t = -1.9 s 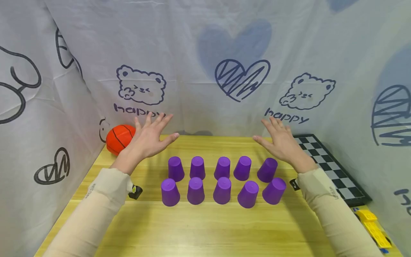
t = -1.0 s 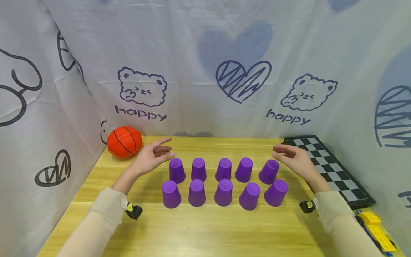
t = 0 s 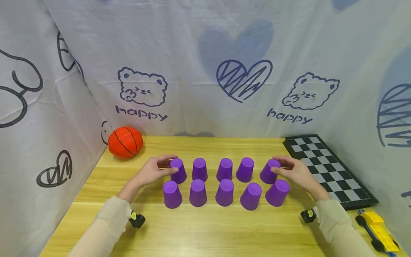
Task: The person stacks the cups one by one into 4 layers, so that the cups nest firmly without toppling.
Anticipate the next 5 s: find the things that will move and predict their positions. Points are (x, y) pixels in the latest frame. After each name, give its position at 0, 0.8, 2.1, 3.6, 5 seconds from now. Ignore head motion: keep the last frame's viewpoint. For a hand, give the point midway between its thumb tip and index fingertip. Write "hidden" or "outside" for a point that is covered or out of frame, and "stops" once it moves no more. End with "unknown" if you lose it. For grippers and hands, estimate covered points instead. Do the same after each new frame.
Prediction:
purple plastic cup: (270, 171) (267, 155) (231, 139) (231, 142) (231, 142)
purple plastic cup: (178, 171) (178, 170) (178, 171) (188, 141) (216, 141)
left hand: (177, 162) (178, 163) (179, 163) (187, 134) (215, 134)
right hand: (267, 161) (263, 147) (228, 132) (228, 135) (228, 136)

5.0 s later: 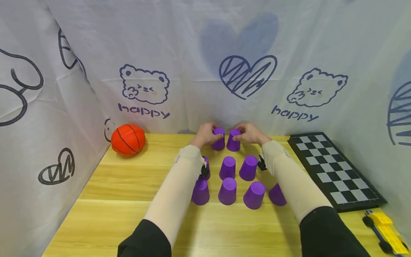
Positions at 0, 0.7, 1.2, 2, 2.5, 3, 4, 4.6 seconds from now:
purple plastic cup: (249, 168) (249, 168) (249, 168) (249, 168) (249, 168) (248, 168) (252, 140) (251, 142)
left hand: (218, 133) (217, 132) (215, 122) (205, 148) (202, 160) stops
right hand: (231, 134) (232, 134) (239, 134) (246, 153) (247, 159) (246, 161) (250, 133) (249, 136)

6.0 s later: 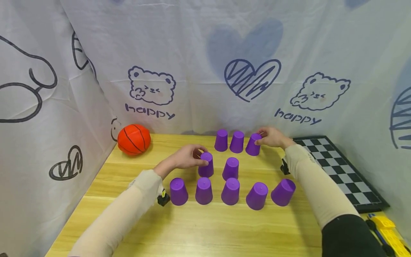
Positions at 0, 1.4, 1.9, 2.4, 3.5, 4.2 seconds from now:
purple plastic cup: (206, 165) (205, 139) stops
purple plastic cup: (283, 193) (283, 193) (283, 193) (284, 192) (284, 193) (271, 154)
left hand: (206, 157) (204, 132) (205, 132) (205, 132) (199, 123) (191, 151)
right hand: (252, 138) (278, 166) (283, 177) (281, 181) (280, 181) (269, 147)

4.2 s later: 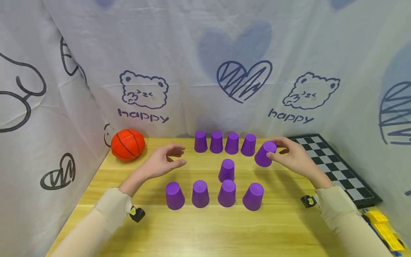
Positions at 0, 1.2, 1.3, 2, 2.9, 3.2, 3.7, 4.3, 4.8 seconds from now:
purple plastic cup: (265, 154) (244, 129) stops
purple plastic cup: (175, 196) (175, 196) (175, 196) (175, 195) (172, 182) (177, 161) (194, 139) (206, 126) (208, 125)
left hand: (185, 154) (170, 186) (171, 186) (174, 189) (171, 175) (177, 156) (193, 134) (204, 121) (206, 120)
right hand: (263, 148) (242, 123) (242, 122) (241, 122) (248, 121) (254, 131) (255, 163) (253, 182) (251, 185)

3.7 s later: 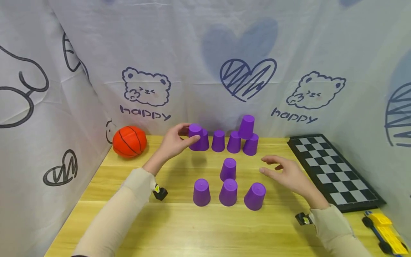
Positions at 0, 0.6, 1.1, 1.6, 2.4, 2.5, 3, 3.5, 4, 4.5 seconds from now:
purple plastic cup: (196, 137) (208, 124) stops
purple plastic cup: (255, 196) (255, 196) (254, 196) (255, 196) (255, 196) (255, 196) (255, 189) (247, 148) (239, 120) (234, 117)
left hand: (195, 132) (207, 119) (208, 119) (209, 120) (209, 119) (209, 119) (205, 119) (198, 131) (195, 153) (197, 166)
right hand: (257, 162) (255, 182) (252, 185) (252, 187) (252, 187) (252, 187) (253, 179) (246, 141) (236, 114) (231, 110)

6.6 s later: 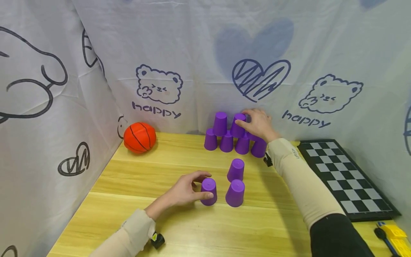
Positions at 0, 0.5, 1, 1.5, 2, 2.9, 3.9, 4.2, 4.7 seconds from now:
purple plastic cup: (209, 191) (208, 190) (208, 156) (220, 122) (230, 109) (232, 106) stops
purple plastic cup: (235, 193) (235, 193) (235, 193) (235, 193) (235, 193) (236, 194) (252, 164) (259, 132) (255, 111)
left hand: (210, 182) (211, 183) (210, 150) (221, 116) (230, 104) (232, 100) (218, 105) (220, 128) (231, 160)
right hand: (236, 117) (239, 115) (248, 124) (243, 166) (236, 183) (235, 184) (250, 158) (256, 126) (254, 107)

